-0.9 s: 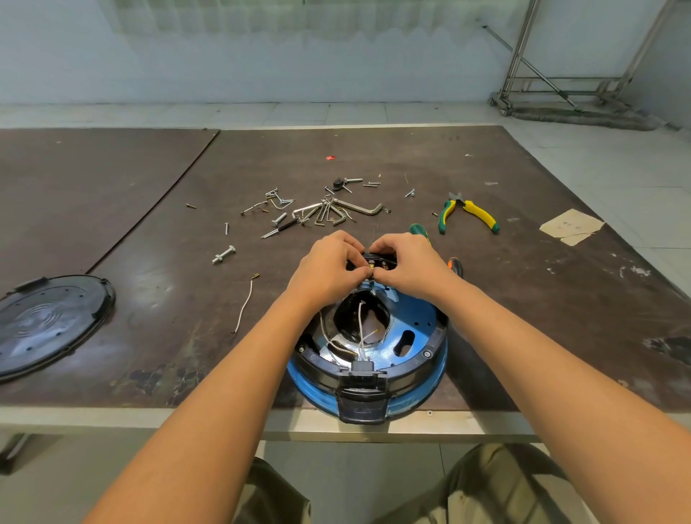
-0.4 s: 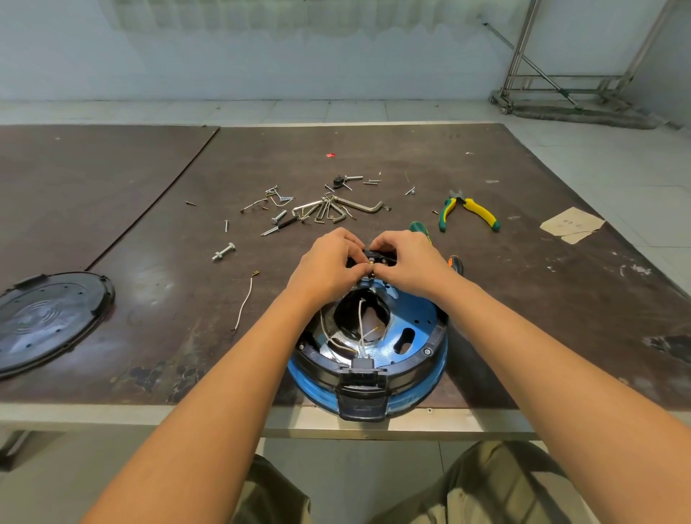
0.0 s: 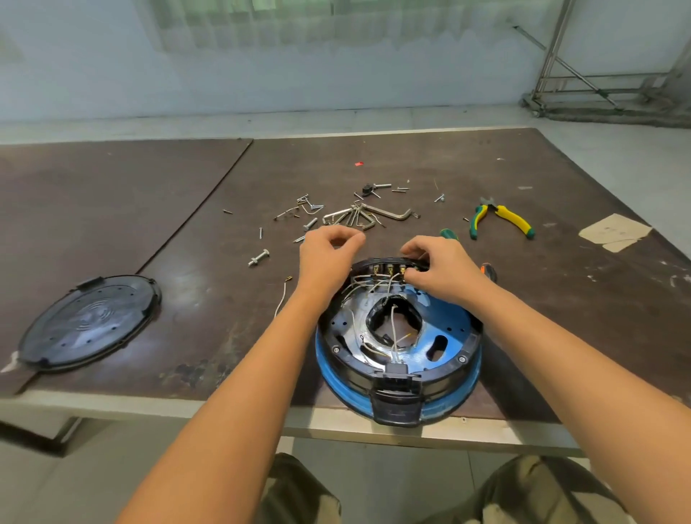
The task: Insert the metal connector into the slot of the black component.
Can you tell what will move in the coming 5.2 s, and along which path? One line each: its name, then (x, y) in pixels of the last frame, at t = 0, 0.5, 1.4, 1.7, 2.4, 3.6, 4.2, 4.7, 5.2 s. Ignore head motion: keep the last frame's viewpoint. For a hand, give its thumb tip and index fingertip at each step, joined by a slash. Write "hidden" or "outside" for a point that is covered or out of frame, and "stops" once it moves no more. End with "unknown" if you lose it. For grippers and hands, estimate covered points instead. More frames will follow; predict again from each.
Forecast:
white wire with brass connector: (283, 297) (292, 288) (406, 254) (409, 250) (423, 277) stops
left hand: (363, 237)/(366, 239) (284, 293)/(277, 302) (395, 255)/(398, 264) (404, 252)/(401, 236) (419, 275)/(416, 274) (418, 283)/(413, 284) stops
right hand: (406, 271)/(401, 251) (399, 260)/(401, 252) (418, 243)/(410, 227) (417, 241)/(410, 233) (428, 271)/(421, 250) (421, 281)/(421, 254) (422, 280)/(422, 254) (419, 277)/(423, 254) (425, 276)/(423, 255)

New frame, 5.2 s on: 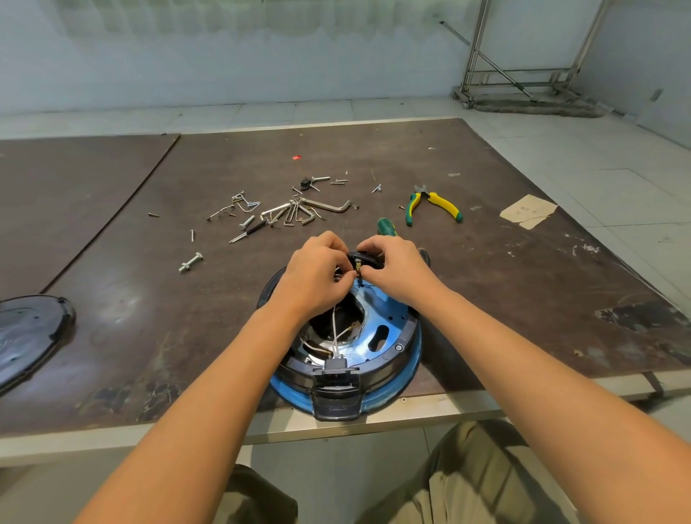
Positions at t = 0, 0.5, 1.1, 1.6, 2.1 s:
left hand: (354, 272)/(351, 272) (354, 273)/(354, 269) (354, 272)/(352, 266) (349, 269)/(351, 253) (346, 261)/(347, 244)

